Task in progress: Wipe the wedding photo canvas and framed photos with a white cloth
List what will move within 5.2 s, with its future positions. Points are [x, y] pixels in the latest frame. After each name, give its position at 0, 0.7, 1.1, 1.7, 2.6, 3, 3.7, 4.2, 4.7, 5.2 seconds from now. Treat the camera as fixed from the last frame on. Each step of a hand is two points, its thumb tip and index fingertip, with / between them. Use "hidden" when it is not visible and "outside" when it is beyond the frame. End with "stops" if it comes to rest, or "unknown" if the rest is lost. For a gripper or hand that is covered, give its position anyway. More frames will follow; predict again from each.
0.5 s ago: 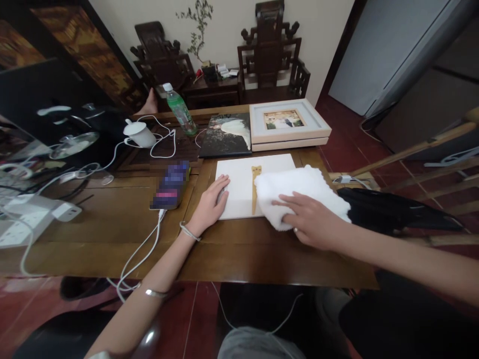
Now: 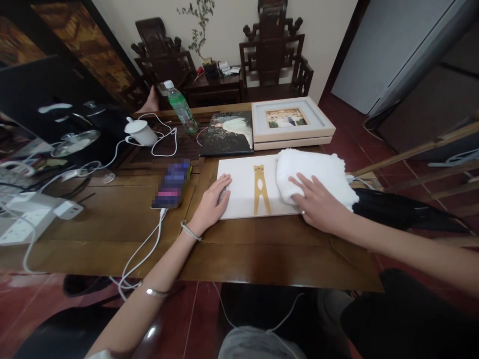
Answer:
folded white cloth: [314, 177] [314, 175] [315, 204] [312, 187] [310, 200] [310, 200] [310, 205] [308, 200] [308, 186] [310, 167]
right hand: [306, 207]/[294, 199] [306, 202]/[293, 197] [300, 237]/[288, 229] [301, 221]/[288, 209] [292, 235]/[280, 222] [291, 236]/[279, 221] [293, 235]/[279, 223] [293, 235]/[280, 221] [293, 212]/[280, 203] [303, 192]/[288, 185]

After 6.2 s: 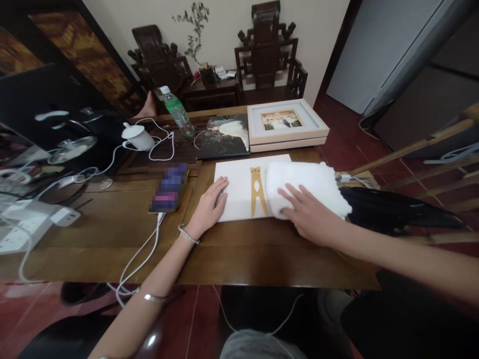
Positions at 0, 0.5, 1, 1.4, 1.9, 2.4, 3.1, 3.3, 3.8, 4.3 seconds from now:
folded white cloth: [305, 188] [300, 172] [305, 198] [301, 182] [300, 192] [301, 190] [301, 190] [300, 189] [303, 179] [307, 203]
right hand: [297, 220]/[282, 212] [301, 198]/[284, 194] [299, 232]/[282, 223] [295, 211]/[280, 203] [293, 222]/[278, 214] [292, 222]/[278, 211] [291, 223]/[277, 213] [291, 223]/[277, 214] [300, 206]/[285, 202] [292, 229]/[277, 224]

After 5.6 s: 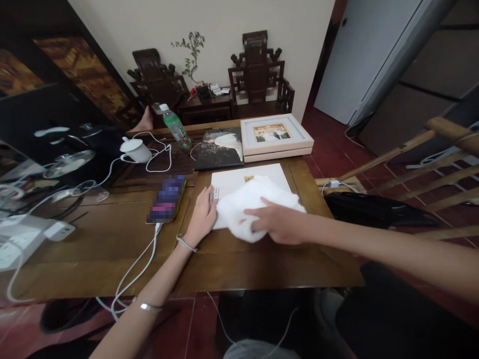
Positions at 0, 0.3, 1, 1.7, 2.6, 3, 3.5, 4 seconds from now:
folded white cloth: [256, 207] [279, 188] [292, 176] [313, 156] [288, 206] stops
white wedding photo canvas: [249, 189] [247, 198] [250, 215] [256, 240] [206, 139] [212, 136] [221, 141] [220, 143]
left hand: [217, 201]/[214, 187] [212, 195]/[210, 182] [193, 232]/[195, 193] [220, 269]/[212, 241] [183, 156]/[183, 147] [203, 148]/[204, 142] [213, 153]/[214, 150] [217, 157]/[221, 162]
right hand: [273, 225]/[254, 234] [295, 213]/[277, 216] unknown

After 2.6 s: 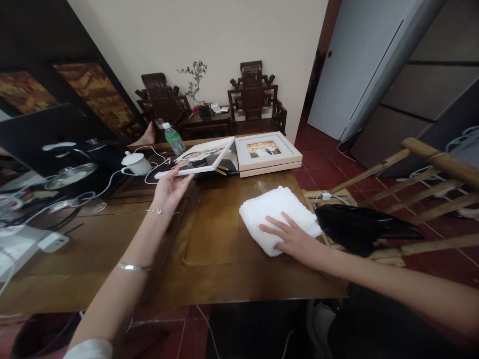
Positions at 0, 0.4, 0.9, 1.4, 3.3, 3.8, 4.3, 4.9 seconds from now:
folded white cloth: [278, 217] [278, 218] [278, 218] [278, 218] [277, 205] [276, 204] [304, 180] [273, 195]
white wedding photo canvas: [201, 158] [207, 154] [215, 158] [211, 160] stops
framed wedding photo with golden background: [266, 149] [266, 149] [266, 149] [266, 149] [264, 147] [260, 136] [253, 167] [241, 217]
left hand: [181, 169]/[181, 161] [200, 162]/[201, 157] [210, 166]/[211, 164] [213, 170]/[217, 175] [244, 146]/[242, 144] [234, 144]/[232, 144] unknown
right hand: [278, 246]/[277, 252] [278, 245]/[278, 251] [278, 245]/[279, 251] [278, 244]/[279, 250] [281, 230]/[266, 231] [283, 230]/[267, 230] [309, 202]/[309, 200] [284, 217]/[267, 217]

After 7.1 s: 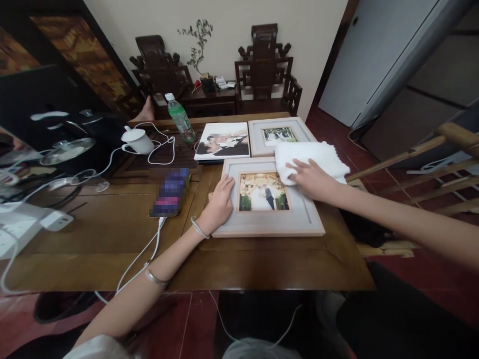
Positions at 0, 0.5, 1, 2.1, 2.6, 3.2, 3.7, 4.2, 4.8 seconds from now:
folded white cloth: [309, 163] [314, 194] [321, 209] [285, 199] [288, 198] [289, 161] [286, 221] [294, 167] [286, 184]
right hand: [304, 181]/[289, 181] [313, 219]/[292, 217] [310, 245]/[289, 233] [298, 223]/[268, 223] [295, 228]/[267, 218] [293, 185]/[273, 180] [291, 255]/[258, 243] [295, 194]/[275, 187] [291, 211]/[265, 202]

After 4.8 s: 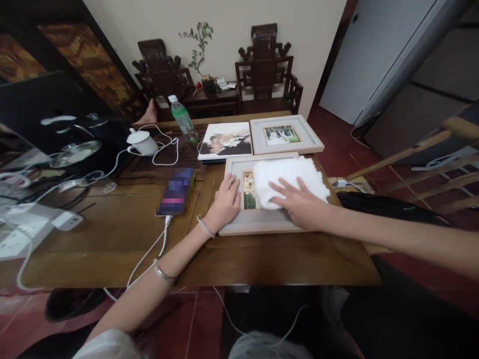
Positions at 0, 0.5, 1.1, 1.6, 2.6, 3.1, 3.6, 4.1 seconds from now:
folded white cloth: [289, 182] [294, 207] [279, 161] [268, 206] [306, 196] [271, 201] [334, 184] [325, 182]
left hand: [239, 192]/[243, 181] [239, 192]/[242, 180] [237, 192]/[242, 181] [236, 181]/[241, 175] [242, 190]/[241, 174] [235, 192]/[241, 178] stops
right hand: [295, 208]/[268, 200] [295, 241]/[265, 229] [284, 186]/[264, 183] [265, 237]/[244, 233] [299, 229]/[284, 227] [257, 232]/[251, 231] [321, 207]/[310, 211] [311, 207]/[299, 204]

